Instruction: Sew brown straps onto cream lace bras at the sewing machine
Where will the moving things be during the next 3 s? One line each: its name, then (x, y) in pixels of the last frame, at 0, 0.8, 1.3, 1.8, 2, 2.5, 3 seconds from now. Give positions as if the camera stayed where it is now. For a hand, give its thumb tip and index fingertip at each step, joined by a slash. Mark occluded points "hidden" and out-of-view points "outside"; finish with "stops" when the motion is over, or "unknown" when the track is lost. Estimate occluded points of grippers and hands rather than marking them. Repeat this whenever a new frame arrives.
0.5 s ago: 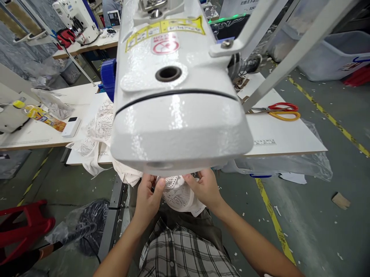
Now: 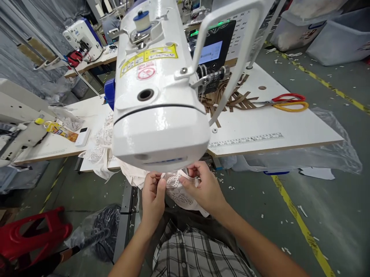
cream lace bra: (182, 192) (201, 199) (197, 199) (192, 220) (191, 220) stops
brown strap: hidden (185, 211) (182, 219) (170, 205) (169, 203) stops
left hand: (163, 179)/(163, 177) (170, 205)/(174, 230) (168, 226)/(170, 250) (156, 180)/(166, 186) (156, 179)/(166, 184) (155, 177)/(166, 183) (153, 177)/(166, 183)
right hand: (181, 177)/(187, 170) (214, 204)/(217, 212) (206, 209)/(212, 219) (186, 232)/(191, 238) (185, 231)/(185, 234) (182, 231)/(182, 231) (182, 229)/(182, 224)

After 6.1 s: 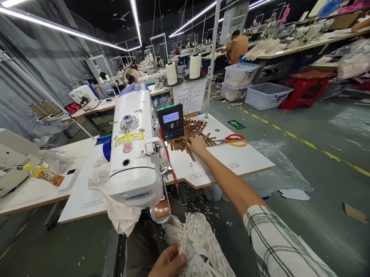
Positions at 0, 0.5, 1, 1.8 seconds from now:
cream lace bra: (197, 246) (197, 256) (195, 258) (193, 264)
brown strap: hidden hidden (188, 133) (194, 206)
left hand: (182, 252)/(184, 257) (175, 242)/(175, 239) (172, 244)/(177, 246) (181, 239)/(183, 227)
right hand: (188, 144)/(188, 143) (193, 145)/(192, 146) (189, 118)/(193, 120) (193, 190)/(183, 191)

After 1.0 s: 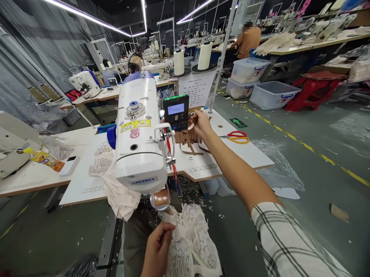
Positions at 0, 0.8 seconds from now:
brown strap: (191, 126) (194, 196)
left hand: (170, 229)/(174, 231) (179, 225)/(181, 214)
right hand: (194, 110)/(198, 113) (193, 181)/(184, 181)

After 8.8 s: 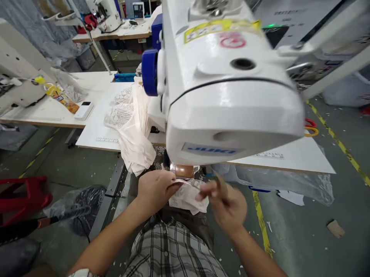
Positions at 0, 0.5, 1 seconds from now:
brown strap: (220, 187) (192, 224) (192, 224)
left hand: (180, 181)/(173, 180) (177, 185)/(174, 195) (177, 186)/(174, 195)
right hand: (209, 180)/(199, 178) (184, 234)/(177, 238) (183, 234)/(180, 240)

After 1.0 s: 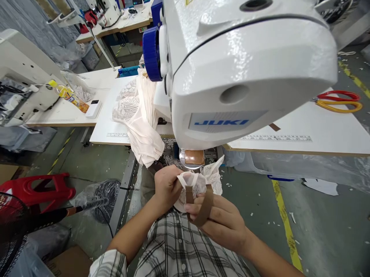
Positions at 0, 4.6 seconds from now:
cream lace bra: (201, 185) (202, 212)
left hand: (187, 173)/(185, 182) (209, 189)/(196, 198)
right hand: (196, 217)/(192, 222) (212, 176)/(205, 176)

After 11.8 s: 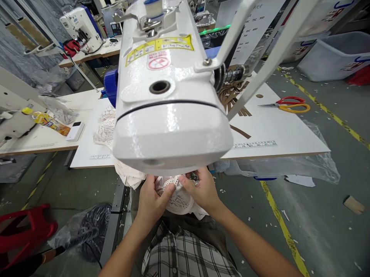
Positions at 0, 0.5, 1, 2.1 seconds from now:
cream lace bra: (180, 197) (177, 197) (205, 223) (192, 208)
brown strap: hidden hidden (192, 178) (165, 216)
left hand: (171, 183)/(164, 176) (160, 180)/(156, 178) (180, 198)/(187, 198) (156, 235)/(155, 258)
right hand: (180, 175)/(185, 170) (176, 178)/(185, 170) (198, 200)/(192, 202) (198, 213)/(193, 211)

